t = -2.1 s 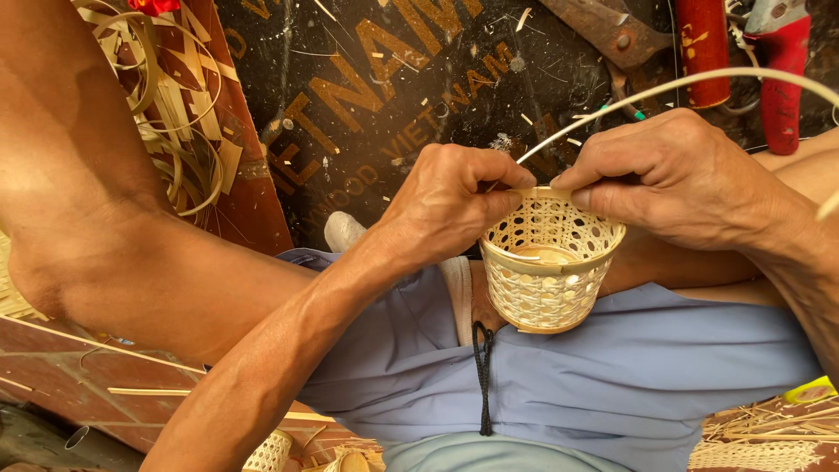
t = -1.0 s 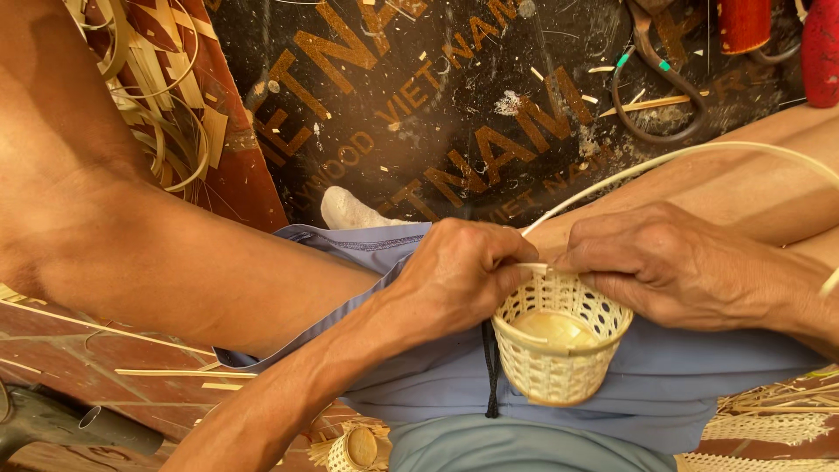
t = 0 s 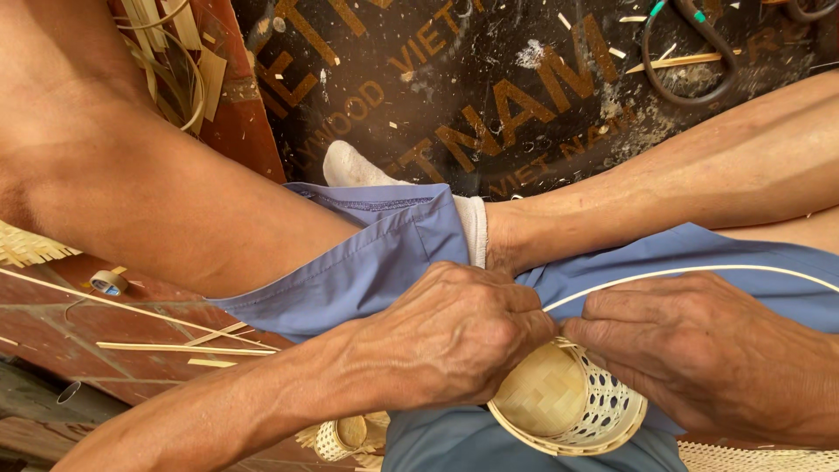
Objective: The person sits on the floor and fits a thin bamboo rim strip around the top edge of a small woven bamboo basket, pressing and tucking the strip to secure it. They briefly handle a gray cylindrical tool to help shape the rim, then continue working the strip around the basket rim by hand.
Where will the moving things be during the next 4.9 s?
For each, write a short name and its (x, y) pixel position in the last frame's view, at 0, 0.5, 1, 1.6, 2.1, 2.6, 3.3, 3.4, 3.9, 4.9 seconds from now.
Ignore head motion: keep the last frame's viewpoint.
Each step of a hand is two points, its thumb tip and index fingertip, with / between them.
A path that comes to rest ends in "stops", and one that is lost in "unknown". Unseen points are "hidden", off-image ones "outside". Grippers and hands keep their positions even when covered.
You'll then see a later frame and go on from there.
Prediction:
small woven bamboo basket: (566, 396) (571, 410) (572, 402) (564, 395) (565, 402) (563, 394) (560, 406) (560, 406) (561, 407) (565, 436)
long thin bamboo strip: (701, 269) (709, 264) (682, 248) (585, 298) (680, 279) (586, 295) (633, 296) (586, 310) (605, 305) (682, 298)
left hand: (523, 355)/(533, 336) (512, 367)/(533, 347) (530, 350)/(550, 340) (536, 354)/(526, 349) (524, 344)/(523, 345) (515, 345)/(533, 346) (523, 359)/(522, 355) (521, 359)/(522, 355) (527, 360)/(530, 352) (537, 376)/(529, 375)
right hand: (598, 379)/(578, 344) (638, 395)/(594, 317) (610, 370)/(594, 319) (619, 377)/(601, 351) (599, 371)/(603, 350) (607, 369)/(606, 349) (611, 383)/(607, 362) (611, 381)/(612, 363) (603, 379)/(620, 371) (584, 403)/(605, 382)

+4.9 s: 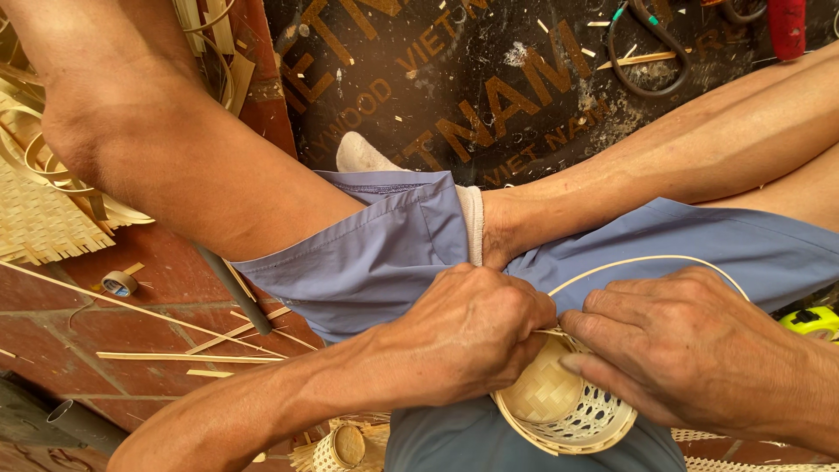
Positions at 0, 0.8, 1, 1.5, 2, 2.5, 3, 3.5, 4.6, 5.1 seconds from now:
small woven bamboo basket: (561, 396) (560, 390) (559, 392) (548, 291) (523, 114) (517, 103) (517, 103) (505, 92) (536, 93) (557, 98)
long thin bamboo strip: (655, 257) (624, 203) (605, 211) (581, 35) outside (571, 102) (666, 338) (769, 284) (792, 97) (792, 97)
left hand: (533, 336)/(526, 337) (530, 397)/(531, 361) (525, 396)/(530, 359) (488, 259)/(491, 237) (470, 128)/(459, 87) (485, 191)/(472, 103) (485, 164)/(447, 121) (461, 123)/(446, 78) (499, 139)/(486, 85) (527, 183)/(520, 107)
right hand: (577, 364)/(595, 342) (625, 386)/(611, 357) (618, 382)/(608, 353) (613, 269)/(610, 233) (582, 108)/(592, 86) (630, 168)/(604, 119) (752, 97)/(709, 50) (669, 86)/(672, 47) (548, 112)/(558, 83) (523, 167)/(538, 153)

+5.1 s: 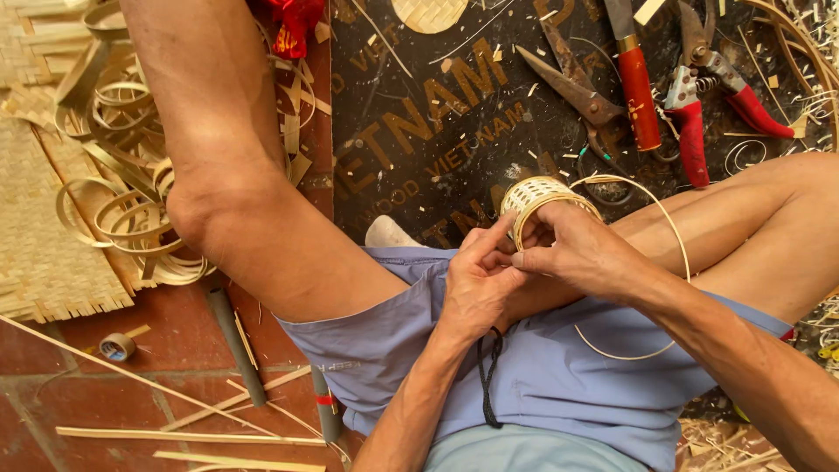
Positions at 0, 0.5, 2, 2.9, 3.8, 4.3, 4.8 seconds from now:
small woven bamboo basket: (544, 212) (564, 222) (572, 255) (531, 298) (577, 386) stops
left hand: (519, 271)/(513, 214) (547, 263)/(543, 228) (549, 294)/(563, 232) (531, 325)/(519, 307) (571, 449)/(558, 341) (563, 445)/(558, 355) (564, 447)/(557, 347)
right hand: (518, 258)/(528, 248) (560, 287)/(555, 259) (576, 306)/(559, 271) (547, 322)/(552, 295) (570, 463)/(568, 446) outside/(569, 445) (572, 438)/(575, 413)

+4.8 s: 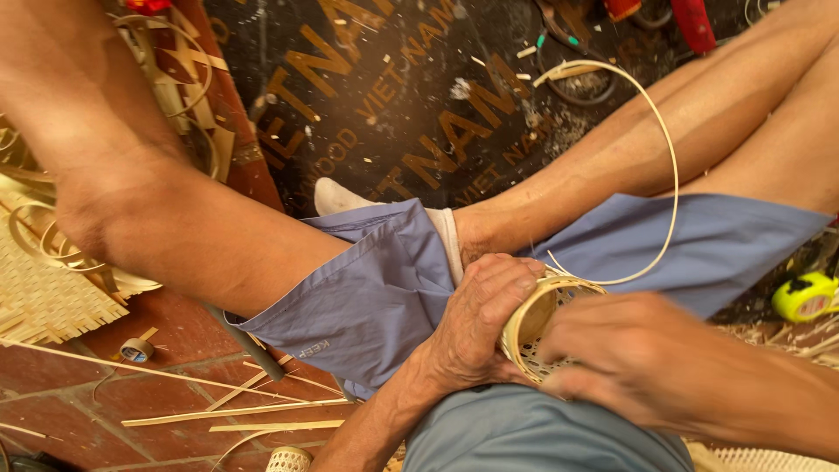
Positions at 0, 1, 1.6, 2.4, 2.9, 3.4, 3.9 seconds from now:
small woven bamboo basket: (548, 325) (467, 163) (462, 168) (452, 171) (452, 174) (451, 182) (469, 162)
left hand: (561, 385)/(530, 282) (436, 164)/(430, 139) (435, 188)/(431, 152) (432, 158)/(430, 160) (426, 174)/(423, 173) (422, 191)/(422, 185) (448, 208)/(447, 199)
right hand: (564, 378)/(567, 349) (605, 98)/(621, 60) (502, 131)/(485, 114) (467, 143)/(464, 127) (442, 152)/(449, 136) (433, 165)/(452, 148) (451, 210)/(450, 200)

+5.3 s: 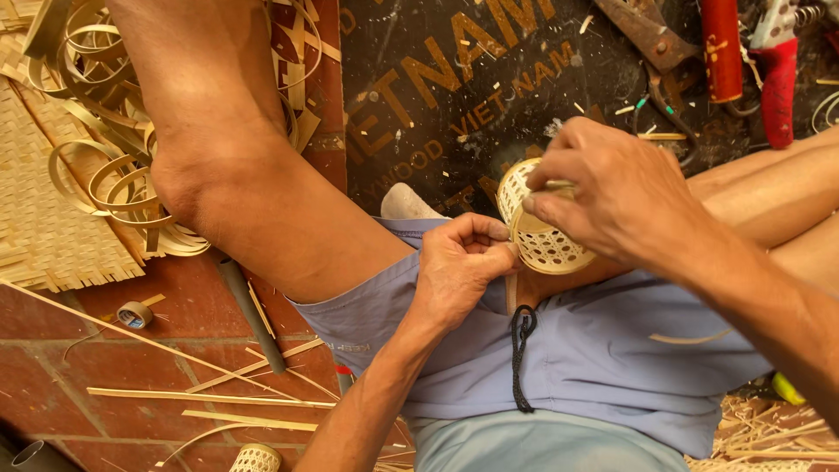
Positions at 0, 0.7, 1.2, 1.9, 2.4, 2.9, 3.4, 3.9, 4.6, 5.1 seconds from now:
small woven bamboo basket: (544, 223) (545, 221) (560, 218) (577, 195) (578, 200) (590, 220) (583, 221) (587, 222) (571, 225) (565, 226)
long thin bamboo strip: (695, 340) (695, 340) (695, 340) (753, 137) (774, 146) (823, 143) (708, 322) (719, 303) (676, 323) (665, 308)
left hand: (515, 248)/(511, 238) (513, 225)/(509, 217) (521, 228)/(519, 221) (537, 238)/(537, 227) (544, 247)/(543, 236) (538, 244)/(533, 233) (537, 245)/(532, 228) (560, 199)/(548, 194) (539, 211)/(534, 200) (549, 205)/(540, 202)
right hand: (534, 205)/(540, 187) (531, 205)/(541, 191) (552, 190)/(557, 182) (542, 229)/(544, 226) (542, 231)/(548, 232) (600, 186)/(614, 169) (589, 194)/(592, 185) (588, 188)/(592, 181) (592, 198)/(587, 189) (578, 197)/(576, 187)

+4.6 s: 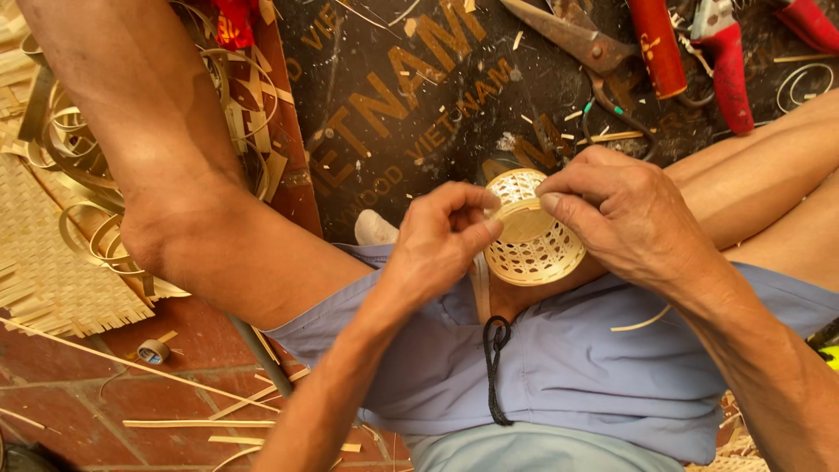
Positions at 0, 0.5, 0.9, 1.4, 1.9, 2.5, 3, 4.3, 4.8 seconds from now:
small woven bamboo basket: (532, 229) (527, 231) (527, 227) (522, 222) (504, 206) (505, 208) (498, 207) (480, 164) (480, 164)
long thin bamboo strip: (645, 323) (633, 308) (653, 301) (637, 74) (549, 20) (483, 34) (516, 94) (545, 116) (545, 116)
wider curved bamboo rim strip: hidden hidden hidden hidden hidden hidden (556, 245) (541, 251) (578, 158)
left hand: (503, 217)/(499, 207) (510, 211)/(504, 208) (504, 212)/(499, 205) (497, 219)/(485, 195) (474, 161)/(472, 151) (480, 185)/(474, 186) (452, 183)/(454, 165) (468, 337)/(479, 311) (443, 213)/(424, 162)
right hand: (552, 200)/(548, 190) (538, 200)/(538, 190) (571, 198)/(571, 181) (638, 101)/(660, 60) (521, 167)/(529, 141) (527, 174)/(519, 149) (561, 143)/(554, 124) (674, 306)/(644, 288) (608, 277)/(609, 249)

